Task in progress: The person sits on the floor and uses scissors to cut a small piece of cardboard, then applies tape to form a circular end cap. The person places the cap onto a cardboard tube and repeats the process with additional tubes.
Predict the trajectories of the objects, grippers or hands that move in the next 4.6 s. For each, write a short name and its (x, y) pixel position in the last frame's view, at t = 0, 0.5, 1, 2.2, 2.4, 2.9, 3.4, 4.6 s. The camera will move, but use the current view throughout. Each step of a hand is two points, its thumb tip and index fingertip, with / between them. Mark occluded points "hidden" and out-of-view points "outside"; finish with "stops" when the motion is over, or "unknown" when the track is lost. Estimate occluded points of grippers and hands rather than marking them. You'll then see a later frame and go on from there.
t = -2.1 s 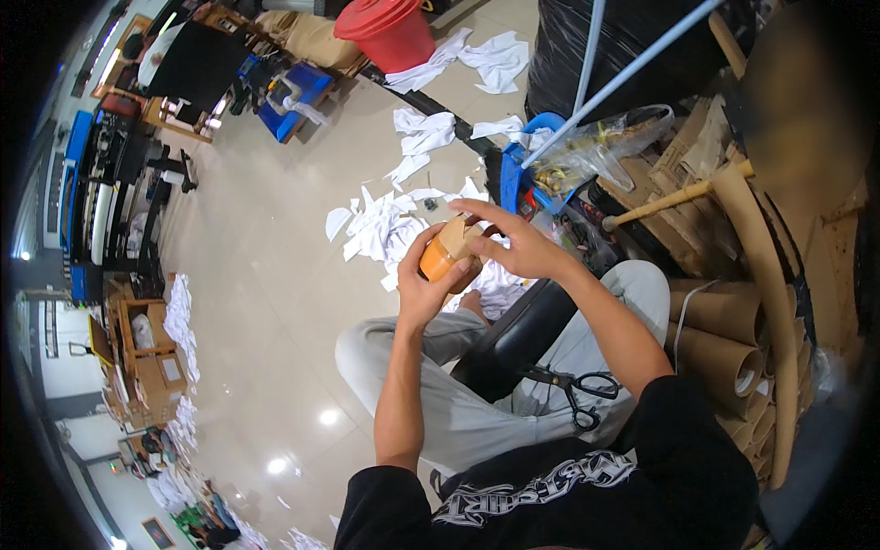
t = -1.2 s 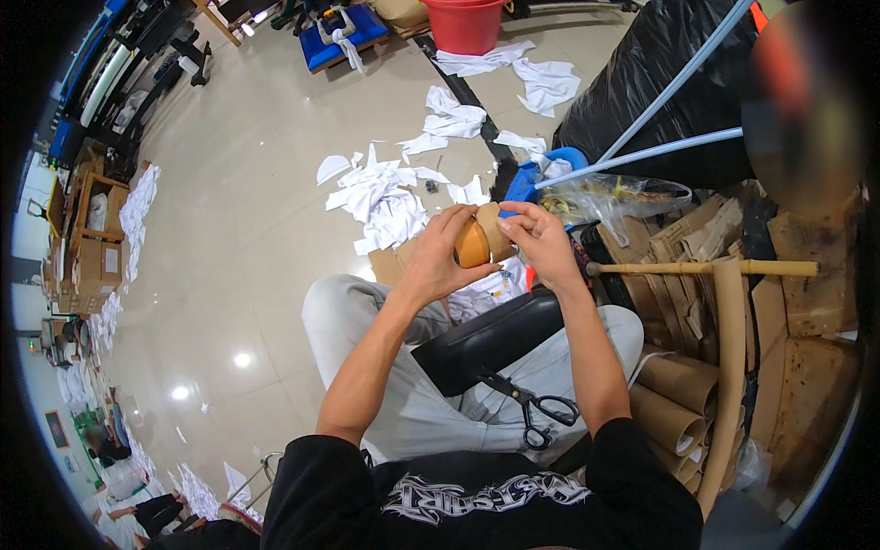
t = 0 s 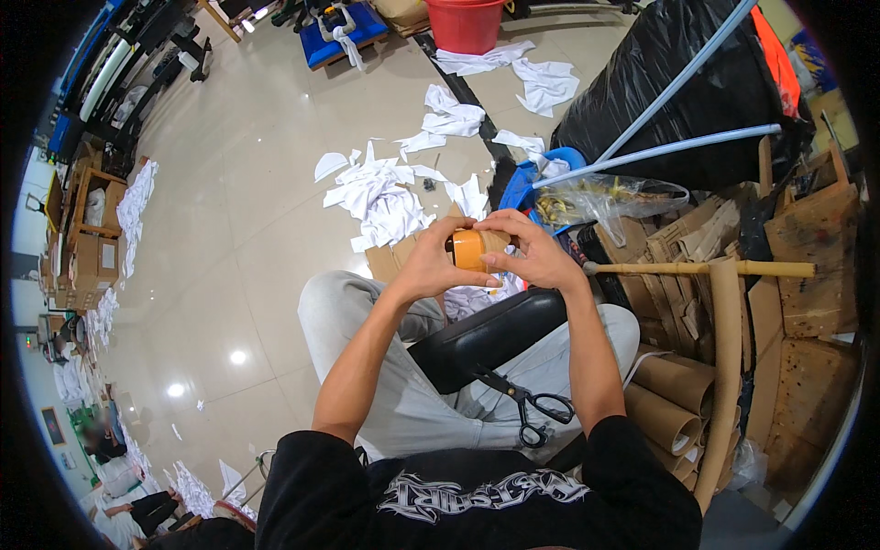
orange-brown tape roll: (466, 249) (460, 246) (442, 233) (466, 208) (477, 222) (483, 230) (471, 218) (479, 195)
small shaped cardboard cutout: (495, 246) (490, 245) (471, 238) (492, 199) (495, 231) (496, 230) (500, 229) (495, 223)
left hand: (491, 279)/(474, 227) (484, 266)/(475, 233) (435, 208)/(437, 208) (485, 221)/(449, 191) (471, 248)/(473, 198) (474, 257)/(478, 201) (484, 259)/(465, 176) (491, 192)/(480, 191)
right hand: (488, 263)/(479, 230) (490, 244)/(483, 218) (466, 253)/(470, 215) (506, 219)/(505, 186) (512, 227)/(504, 190) (490, 256)/(490, 206) (493, 254)/(492, 197) (507, 220)/(490, 227)

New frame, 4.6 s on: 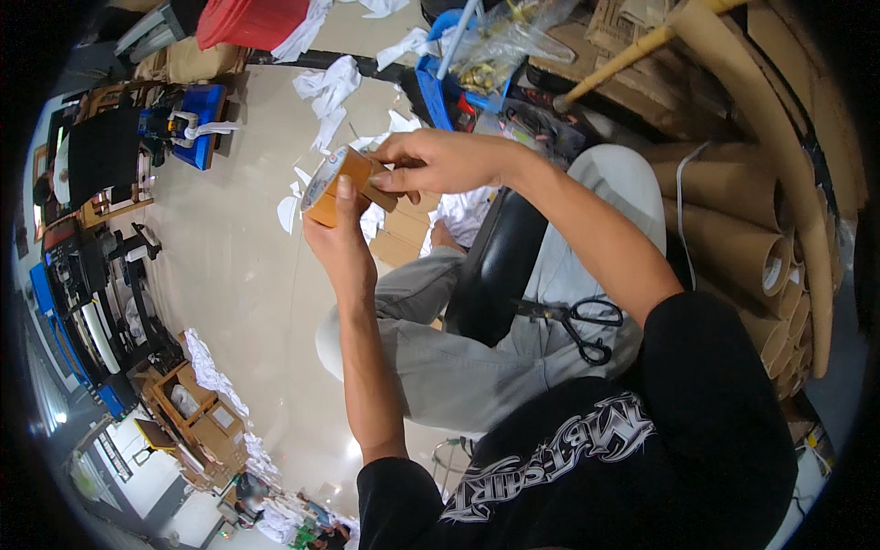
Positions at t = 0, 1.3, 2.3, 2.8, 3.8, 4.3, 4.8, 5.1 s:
orange-brown tape roll: (337, 186) (305, 189) (318, 194) (315, 197) (269, 207) (293, 202) (276, 206) (285, 207)
small shaped cardboard cutout: (377, 191) (337, 189) (356, 185) (354, 189) (300, 214) (328, 192) (312, 182) (319, 186)
left hand: (336, 179)/(343, 173) (308, 196)/(326, 170) (333, 194)/(327, 177) (334, 197)/(324, 179) (263, 218)/(288, 186) (297, 202)/(315, 178) (296, 193)/(280, 190) (308, 187)/(279, 200)
right hand: (376, 185)/(382, 194) (367, 157)/(360, 151) (379, 191)/(371, 172) (378, 193)/(375, 178) (365, 186)/(381, 183) (355, 196)/(351, 173) (374, 160)/(375, 153) (375, 164)/(377, 158)

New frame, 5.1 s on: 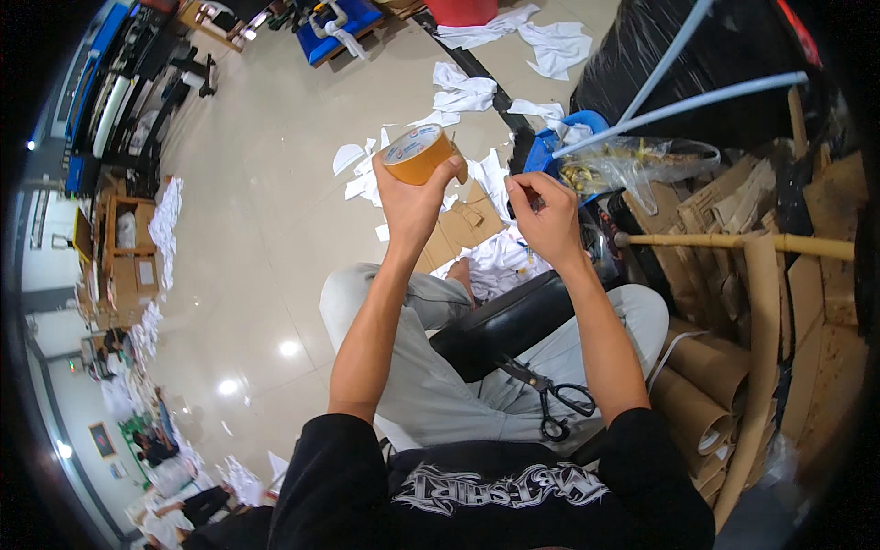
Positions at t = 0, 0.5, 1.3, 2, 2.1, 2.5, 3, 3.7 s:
orange-brown tape roll: (418, 155) (429, 169) (428, 221) (453, 176) (455, 176) (464, 185) (472, 193) (455, 202)
small shaped cardboard cutout: (458, 165) (472, 190) (436, 267) (485, 203) (487, 205) (490, 216) (498, 220) (534, 203)
left hand: (453, 159)/(414, 146) (460, 190)/(436, 148) (397, 257)/(464, 199) (481, 201)/(454, 159) (483, 200)/(454, 159) (493, 207)/(458, 167) (494, 209)/(472, 177) (485, 201)/(470, 187)
right hand: (512, 187)/(513, 183) (512, 187)/(513, 185) (514, 184)/(516, 184) (498, 191)/(495, 172) (492, 196)/(489, 174) (492, 208)/(484, 185) (491, 218)/(487, 200) (544, 181)/(524, 174)

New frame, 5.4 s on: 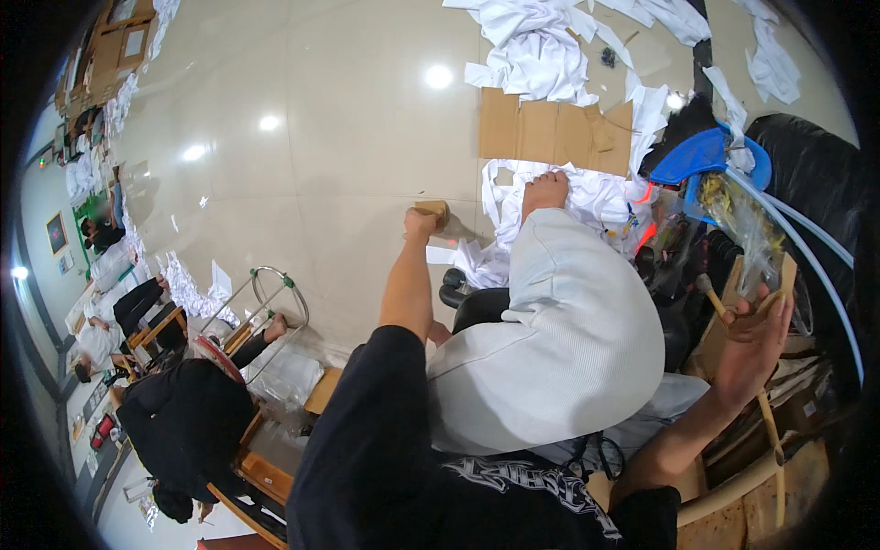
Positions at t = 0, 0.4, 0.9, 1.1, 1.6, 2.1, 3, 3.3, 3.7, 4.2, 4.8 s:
small shaped cardboard cutout: (770, 282) (749, 286) (792, 303) (802, 333) (805, 333) (793, 308) (754, 253) (759, 270) (759, 287) (744, 320) (731, 320)
rectangular cardboard piece: (432, 212) (511, 116) (836, 341) (823, 371) (841, 304) (802, 256) (758, 238) (765, 251) (766, 271) (753, 306) (737, 307)
left hand: (435, 211)/(417, 210) (513, 106)/(509, 82) (786, 351)/(803, 385) (787, 363)/(803, 405) (802, 338)/(813, 313) (779, 292)/(806, 222) (763, 242)/(748, 225) (774, 267)/(763, 230) (771, 283)/(765, 244) (751, 327)/(760, 273) (718, 350)/(751, 278)
right hand: (780, 310)/(779, 281) (752, 313)/(759, 268) (786, 332)/(795, 295) (800, 348)/(809, 318) (801, 346)/(805, 327) (788, 325)/(792, 299) (755, 281)/(763, 254) (759, 297)/(766, 268) (760, 319)/(768, 286) (764, 334)/(755, 314) (765, 317)/(742, 310)

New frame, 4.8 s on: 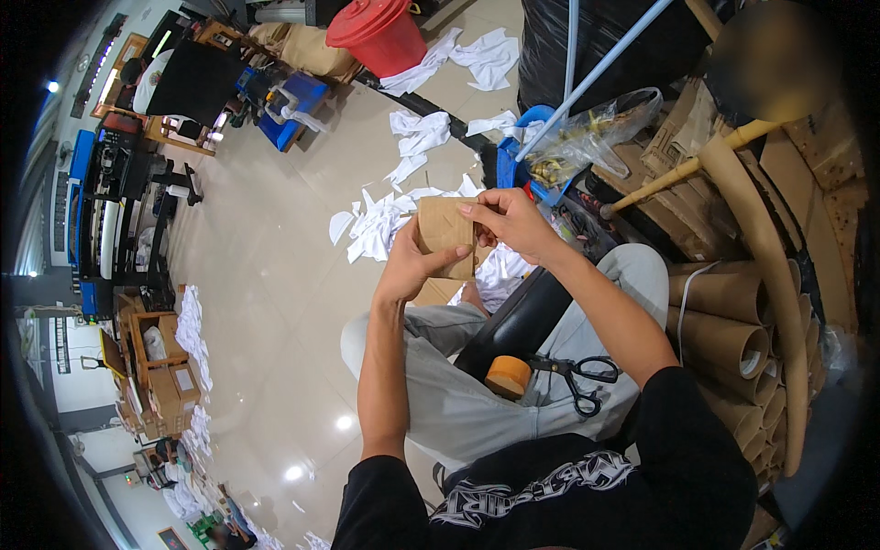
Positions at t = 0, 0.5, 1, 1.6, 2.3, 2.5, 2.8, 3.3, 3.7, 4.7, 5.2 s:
small shaped cardboard cutout: (461, 236) (459, 237) (456, 240) (465, 194) (466, 196) (468, 197) (473, 196) (473, 194) (470, 195) (453, 195) (396, 195)
rectangular cardboard piece: (445, 234) (443, 234) (440, 239) (454, 180) (456, 180) (460, 182) (463, 181) (464, 180) (461, 181) (444, 181) (381, 181)
left hand: (467, 252)/(452, 213) (465, 253)/(447, 213) (460, 256)/(444, 220) (466, 211)/(449, 188) (458, 217)/(461, 194) (459, 221)/(465, 196) (463, 225)/(472, 196) (462, 224)/(473, 194) (469, 209)/(476, 196) (442, 206)/(448, 188) (381, 208)/(390, 188)
right hand: (464, 209)/(467, 224) (462, 210)/(462, 230) (461, 216)/(462, 230) (504, 169)/(495, 179) (502, 170)/(494, 177) (505, 170)/(499, 179) (507, 167)/(500, 175) (506, 169)/(502, 176) (501, 174)/(498, 178) (484, 184)/(487, 188) (585, 392)/(593, 366)

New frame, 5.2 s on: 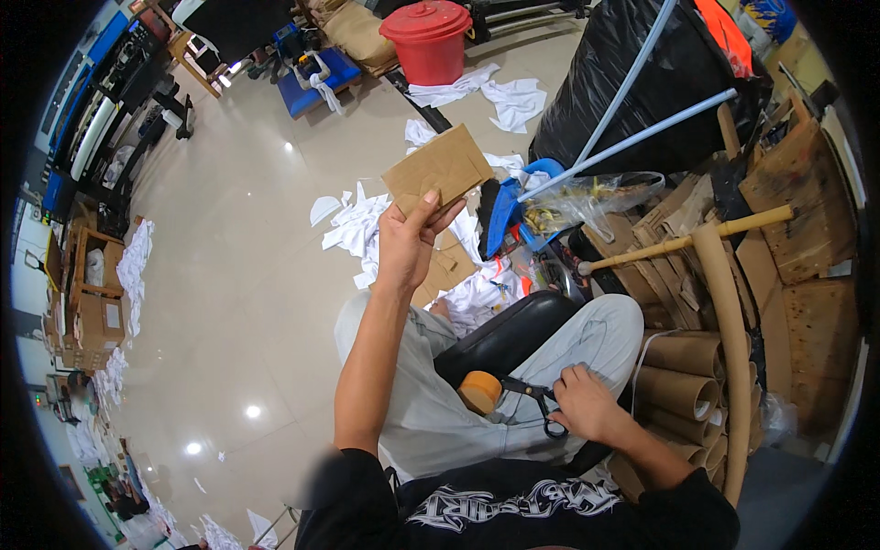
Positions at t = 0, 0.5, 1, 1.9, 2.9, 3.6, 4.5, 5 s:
small shaped cardboard cutout: (445, 188) (435, 186) (429, 181) (459, 204) (479, 224) (476, 256) (442, 193) (430, 204)
rectangular cardboard piece: (437, 170) (426, 169) (419, 165) (456, 188) (479, 209) (481, 241) (454, 182) (442, 195)
black scissors: (540, 396) (545, 398) (578, 298) (519, 251) (529, 241) (548, 206) (523, 233) (487, 267)
left hand: (431, 194)/(439, 180) (420, 192)/(431, 182) (403, 194)/(420, 183) (445, 211)/(456, 193) (470, 228)/(480, 209) (474, 256)/(478, 240) (437, 193)/(437, 185) (428, 199)/(426, 193)
right hand: (553, 416)/(563, 393) (563, 426)/(568, 411) (570, 340)/(571, 324) (510, 290)/(521, 286) (514, 265)/(523, 277) (511, 260)/(518, 242) (508, 267)/(502, 258) (478, 306)/(486, 286)

